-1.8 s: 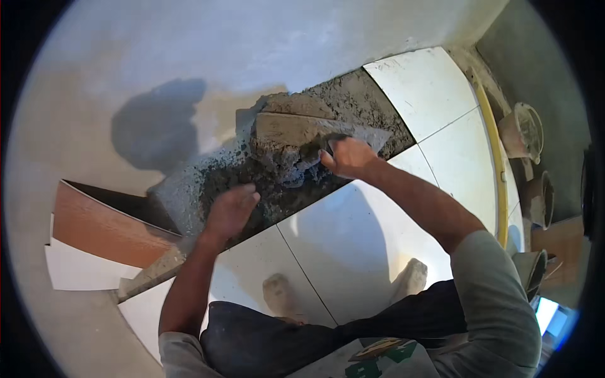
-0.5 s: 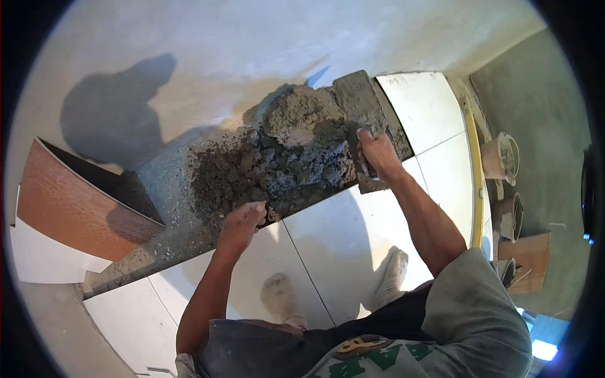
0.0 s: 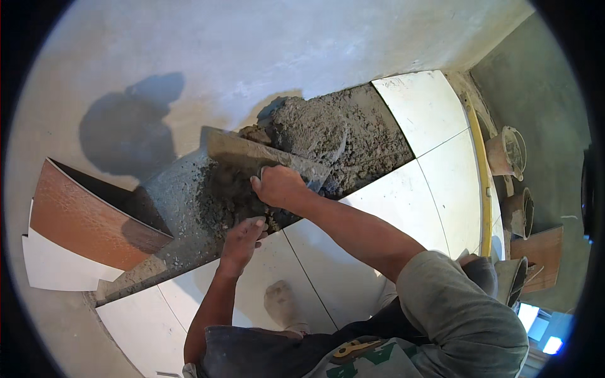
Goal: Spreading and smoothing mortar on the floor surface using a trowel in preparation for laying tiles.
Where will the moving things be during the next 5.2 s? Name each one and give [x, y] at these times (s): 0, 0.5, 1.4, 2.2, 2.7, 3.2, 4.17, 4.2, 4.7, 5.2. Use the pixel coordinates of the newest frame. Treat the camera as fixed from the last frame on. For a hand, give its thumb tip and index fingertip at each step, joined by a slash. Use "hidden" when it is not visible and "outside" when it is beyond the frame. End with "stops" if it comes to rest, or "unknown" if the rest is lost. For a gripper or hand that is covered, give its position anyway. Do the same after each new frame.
rectangular mortar trowel: [268, 163] [407, 34] [407, 128] [274, 166] [299, 144] [305, 140] [313, 155] [313, 155] [285, 159] [325, 155]
left hand: [260, 222]/[263, 221] [259, 222]/[263, 222] [253, 223]/[258, 221] [234, 229]/[240, 229] [254, 220]/[259, 220] [240, 228]/[244, 227] [248, 230]/[252, 231] [248, 230]/[252, 231] [239, 234]/[243, 233] [250, 221]/[254, 221]
right hand: [257, 176]/[272, 181] [421, 32]/[405, 48] [404, 126]/[404, 133] [259, 175]/[272, 187] [293, 162]/[306, 165] [302, 149]/[316, 161] [304, 152]/[300, 164] [302, 153]/[300, 164] [275, 158]/[273, 171] [320, 151]/[325, 167]

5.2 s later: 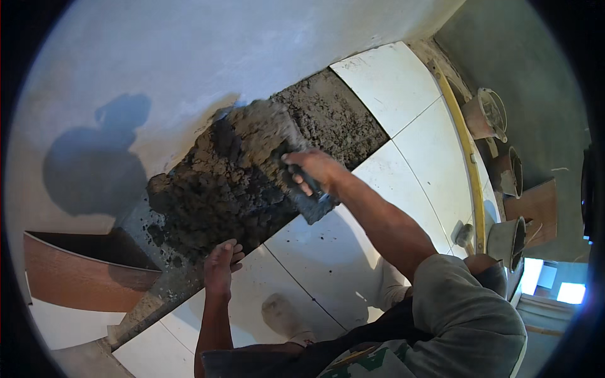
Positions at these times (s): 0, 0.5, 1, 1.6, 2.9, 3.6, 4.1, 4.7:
rectangular mortar trowel: [291, 161] [355, 105] [330, 136] [296, 147] [278, 153] [238, 187] [221, 200] [197, 193]
left hand: [229, 244]/[234, 241] [242, 239]/[246, 238] [241, 244]/[245, 243] [228, 250]/[233, 248] [219, 255]/[228, 251] [208, 270]/[216, 267] [204, 267]/[213, 263] [191, 267]/[200, 263]
right hand: [285, 157]/[293, 173] [341, 116]/[353, 122] [313, 143]/[320, 149] [281, 161]/[286, 159] [262, 155]/[268, 165] [220, 193]/[228, 203] [210, 205]/[217, 215] [180, 219]/[199, 216]

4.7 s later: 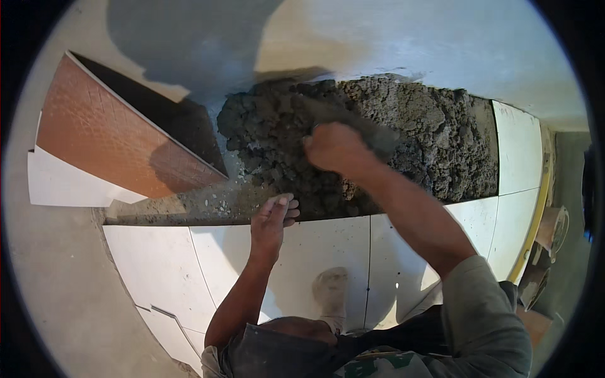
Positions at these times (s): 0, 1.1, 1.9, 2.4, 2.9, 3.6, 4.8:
rectangular mortar trowel: [340, 126] [303, 174] [379, 160] [354, 184] [370, 180] [425, 242] [441, 142]
left hand: [283, 198]/[290, 196] [273, 201]/[279, 197] [297, 213]/[296, 200] [249, 192]/[247, 191] [279, 199]/[278, 215] [276, 204]/[279, 202] [323, 214]/[322, 211]
right hand: [305, 140]/[324, 149] [302, 197]/[312, 196] [376, 182]/[385, 184] [357, 202]/[361, 199] [363, 201]/[374, 199] [427, 263]/[433, 252] [441, 171]/[448, 171]

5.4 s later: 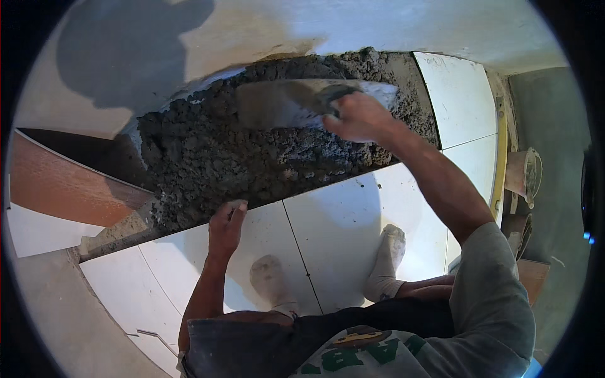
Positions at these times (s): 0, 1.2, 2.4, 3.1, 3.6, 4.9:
rectangular mortar trowel: [318, 104] [352, 137] [378, 120] [389, 83] [407, 92] [317, 133]
left hand: [241, 207]/[243, 205] [245, 203]/[244, 198] [383, 220]/[379, 195] [386, 214]/[385, 189] [351, 201]/[343, 180] [353, 217]/[354, 200]
right hand: [325, 126]/[341, 127] [360, 154]/[374, 149] [387, 133]/[394, 132] [387, 97]/[394, 105] [405, 109]/[409, 118] [318, 120]/[326, 137]

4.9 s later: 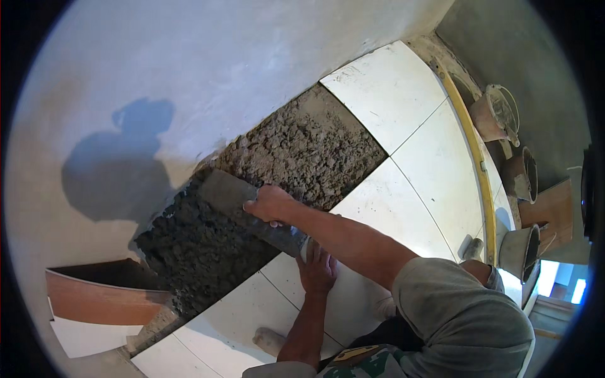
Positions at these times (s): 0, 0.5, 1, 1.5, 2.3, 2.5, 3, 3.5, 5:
rectangular mortar trowel: [255, 212] [292, 167] [276, 177] [283, 177] [298, 146] [305, 151] [323, 154] [323, 168] [319, 154]
left hand: [331, 258]/[326, 243] [330, 257]/[325, 239] [328, 258]/[322, 241] [331, 257]/[326, 239] [332, 255]/[320, 238] [328, 253]/[312, 237] unknown
right hand: [249, 203]/[266, 209] [291, 161]/[302, 175] [276, 174]/[286, 184] [283, 179]/[295, 173] [313, 154]/[312, 141] [320, 162]/[318, 148] [332, 162]/[335, 150] [336, 176]/[335, 164] [336, 167]/[334, 156]

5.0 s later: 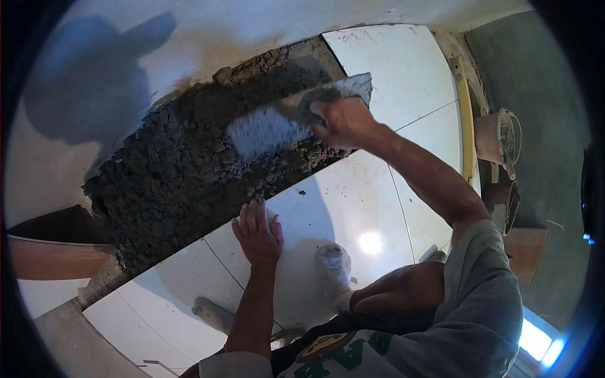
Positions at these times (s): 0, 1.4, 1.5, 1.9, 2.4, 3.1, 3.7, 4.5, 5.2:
rectangular mortar trowel: [302, 114] [179, 115] [115, 131] [94, 241] [125, 247] [120, 251] [170, 184] [264, 53] [211, 79]
right hand: [318, 136]/[320, 122] [190, 156]/[194, 128] [149, 172]/[150, 141] [124, 268]/[118, 250] [144, 257]/[135, 249] [140, 260]/[130, 245] [167, 171]/[191, 166] [268, 77]/[284, 58] [218, 103]/[227, 96]

